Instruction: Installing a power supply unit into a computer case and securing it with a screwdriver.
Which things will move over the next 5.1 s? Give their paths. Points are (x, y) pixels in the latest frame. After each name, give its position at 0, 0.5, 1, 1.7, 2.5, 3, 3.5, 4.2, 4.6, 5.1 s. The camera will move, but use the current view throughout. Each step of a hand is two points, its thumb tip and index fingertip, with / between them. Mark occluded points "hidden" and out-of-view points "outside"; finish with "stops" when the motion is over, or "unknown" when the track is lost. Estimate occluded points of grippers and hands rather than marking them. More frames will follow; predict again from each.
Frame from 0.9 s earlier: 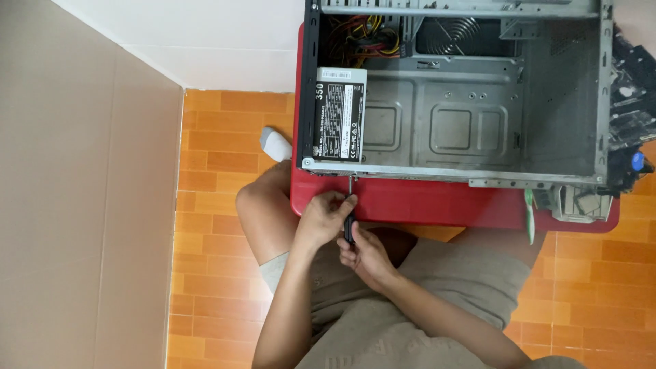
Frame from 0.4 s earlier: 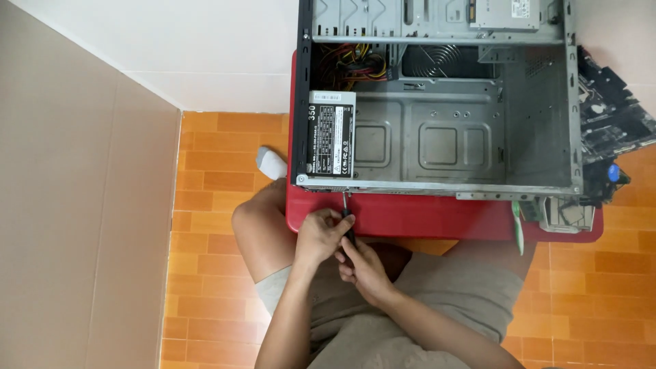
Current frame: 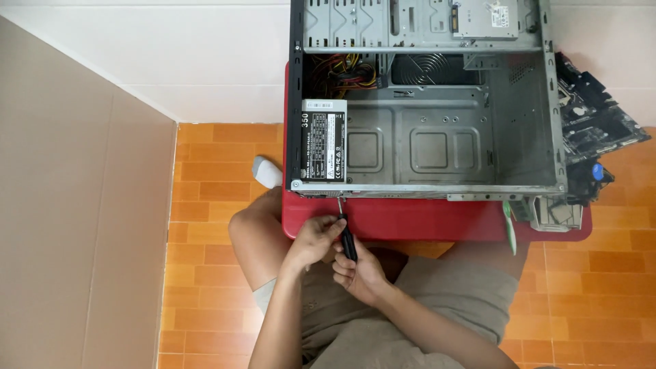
left hand: (344, 220)/(341, 235) (344, 217)/(339, 235) (347, 220)/(347, 219) (344, 225)/(344, 219) (345, 217)/(339, 214) (345, 223)/(339, 216) (344, 228)/(341, 218) (347, 221)/(344, 213) (348, 221)/(339, 213) (350, 222)/(352, 219)
right hand: (350, 234)/(339, 250) (342, 243)/(335, 254) (346, 238)/(338, 253) (356, 235)/(338, 241) (341, 240)/(327, 252) (341, 244)/(333, 254) (349, 239)/(340, 244) (351, 236)/(335, 247) (337, 244)/(331, 252) (352, 237)/(339, 248)

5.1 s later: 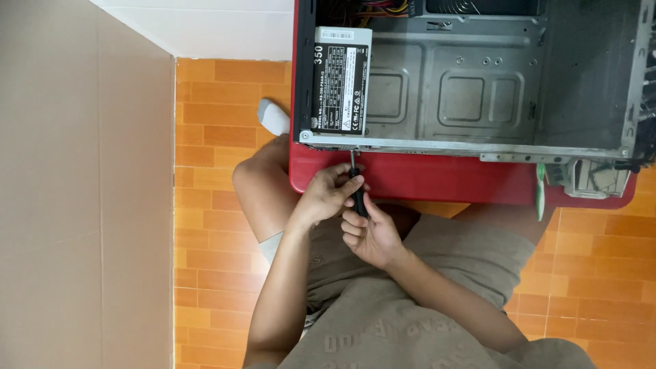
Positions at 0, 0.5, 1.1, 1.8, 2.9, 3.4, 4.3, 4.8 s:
left hand: (364, 178)/(366, 173) (362, 175)/(351, 168) (359, 178)/(360, 169) (362, 179)/(361, 168) (370, 175)/(352, 173) (359, 176)/(355, 169) (263, 90)/(262, 98) outside
right hand: (365, 193)/(350, 204) (344, 205)/(340, 217) (369, 191)/(347, 200) (367, 191)/(347, 199) (355, 198)/(346, 212) (362, 188)/(350, 203) stops

